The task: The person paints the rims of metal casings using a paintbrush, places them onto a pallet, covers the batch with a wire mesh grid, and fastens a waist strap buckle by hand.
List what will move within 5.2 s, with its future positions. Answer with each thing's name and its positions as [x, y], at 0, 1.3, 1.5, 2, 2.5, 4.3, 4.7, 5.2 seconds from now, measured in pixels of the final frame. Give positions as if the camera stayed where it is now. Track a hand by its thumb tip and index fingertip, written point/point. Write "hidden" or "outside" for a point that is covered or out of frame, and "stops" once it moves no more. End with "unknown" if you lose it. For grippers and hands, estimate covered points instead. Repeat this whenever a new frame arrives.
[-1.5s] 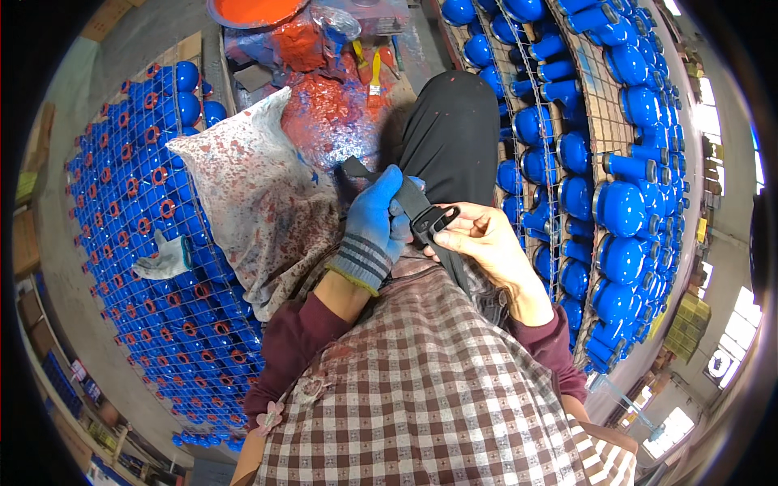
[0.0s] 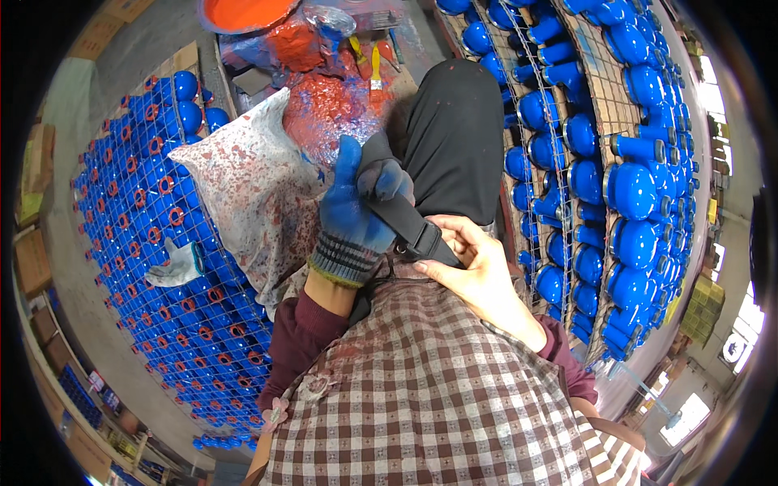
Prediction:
black strap with buckle: [421, 236] [443, 200] [448, 207] [456, 218] [487, 256] [463, 255] [469, 246] [464, 257]
left hand: [342, 142]/[355, 186] [440, 245]/[440, 195] [437, 252]/[439, 206] [459, 261]/[461, 238] [493, 300]/[484, 261] [449, 275]/[461, 248] [447, 279]/[448, 268] [457, 261]/[449, 218]
right hand: [420, 267]/[427, 219] [456, 218]/[449, 208] [456, 209]/[454, 202] [482, 240]/[467, 241] [512, 321]/[501, 323] [486, 267]/[472, 261] [493, 254]/[483, 236] [481, 257]/[475, 261]

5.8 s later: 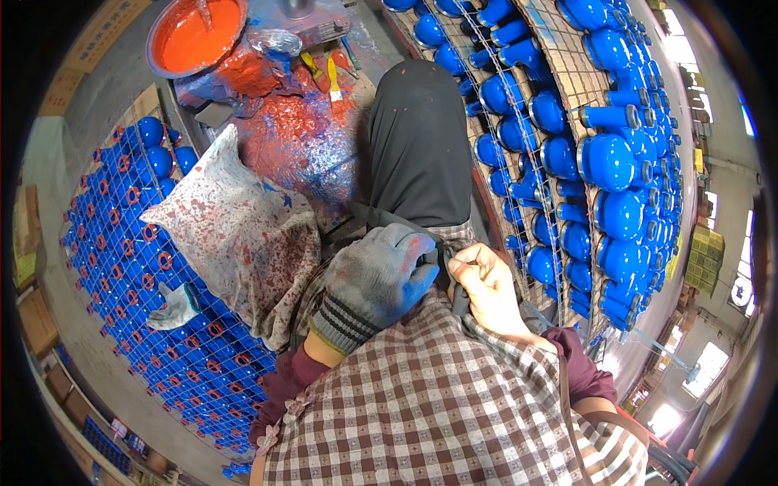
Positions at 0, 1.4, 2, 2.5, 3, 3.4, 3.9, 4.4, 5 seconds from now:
black strap with buckle: [442, 258] [440, 283] [429, 270] [431, 273] [436, 270] [413, 268] [422, 266] [421, 259] [437, 252]
left hand: [432, 268]/[426, 246] [421, 271]/[419, 258] [402, 261]/[398, 251] [409, 262]/[402, 252] [421, 274]/[410, 263] [402, 254]/[390, 257] [398, 240]/[390, 246] [402, 236]/[395, 238] [417, 257]/[395, 247]
right hand: [451, 262]/[452, 264] [442, 254]/[441, 267] [445, 257]/[430, 267] [443, 256]/[429, 271] [445, 254]/[428, 268] [442, 251]/[432, 273] [437, 291]/[440, 270] [409, 281]/[416, 231] [425, 282]/[430, 231]

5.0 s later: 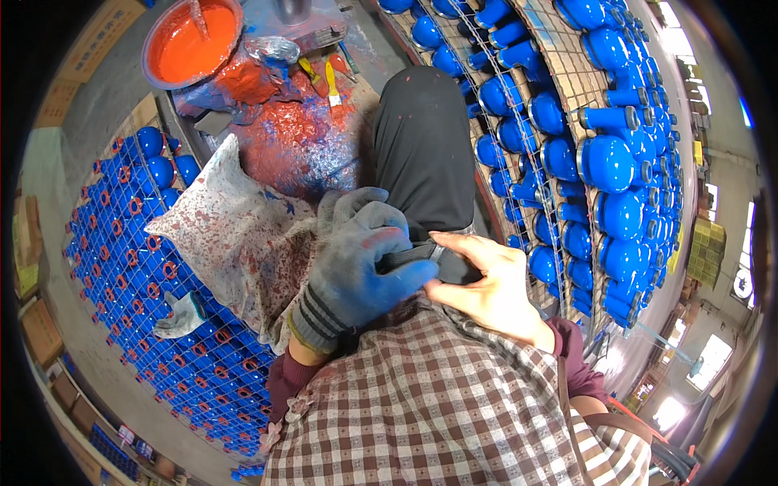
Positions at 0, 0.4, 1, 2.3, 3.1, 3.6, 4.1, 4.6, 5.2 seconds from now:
black strap with buckle: [440, 259] [438, 270] [420, 273] [446, 290] [435, 281] [462, 301] [447, 291] [446, 276] [463, 259]
left hand: [421, 265]/[399, 255] [424, 261]/[416, 256] [398, 243]/[401, 229] [437, 269]/[424, 273] [418, 233]/[390, 248] [427, 321]/[435, 307] [451, 247]/[465, 240] [276, 151]/[269, 141] [352, 182]/[343, 170]
right hand: [429, 288]/[433, 238] [426, 293]/[434, 239] [430, 306]/[432, 268] [435, 308]/[443, 270] [455, 286]/[448, 281] [480, 298]/[482, 285] [472, 306]/[474, 291] [478, 294]/[477, 280] [481, 277]/[481, 268]

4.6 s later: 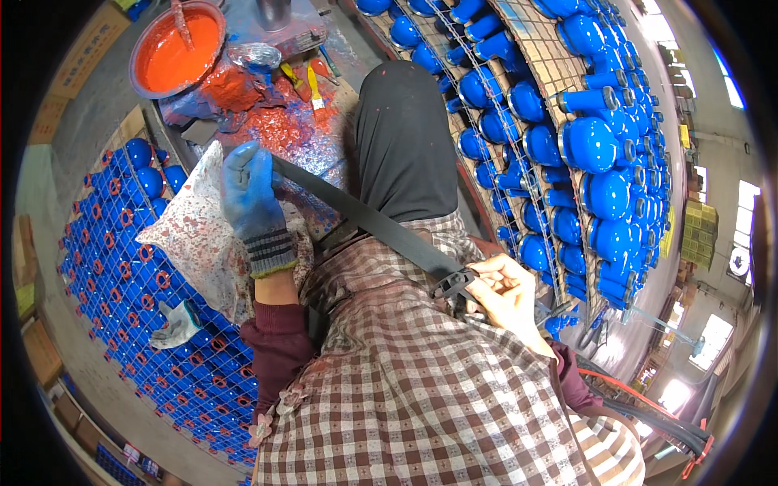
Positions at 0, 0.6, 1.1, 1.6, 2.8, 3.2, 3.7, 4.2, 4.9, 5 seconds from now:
black strap with buckle: [435, 265] [452, 248] [444, 290] [423, 295] [410, 300] [411, 296] [432, 292] [442, 266] [440, 285] [440, 288]
left hand: [261, 153]/[255, 144] [336, 178]/[328, 168] [437, 263]/[450, 249] [356, 167]/[385, 173] [293, 156]/[313, 171] [269, 166]/[282, 178] [215, 188]/[235, 170] [173, 199]/[177, 192] [416, 262]/[428, 254] [421, 269]/[430, 260]
right hand: [469, 282]/[467, 268] [471, 265]/[470, 256] [465, 291]/[466, 279] [449, 311]/[450, 290] [476, 100]/[454, 91] [445, 311]/[441, 299] [462, 302]/[456, 300] [474, 273]/[465, 273] [462, 287]/[457, 286] [463, 287]/[458, 286]

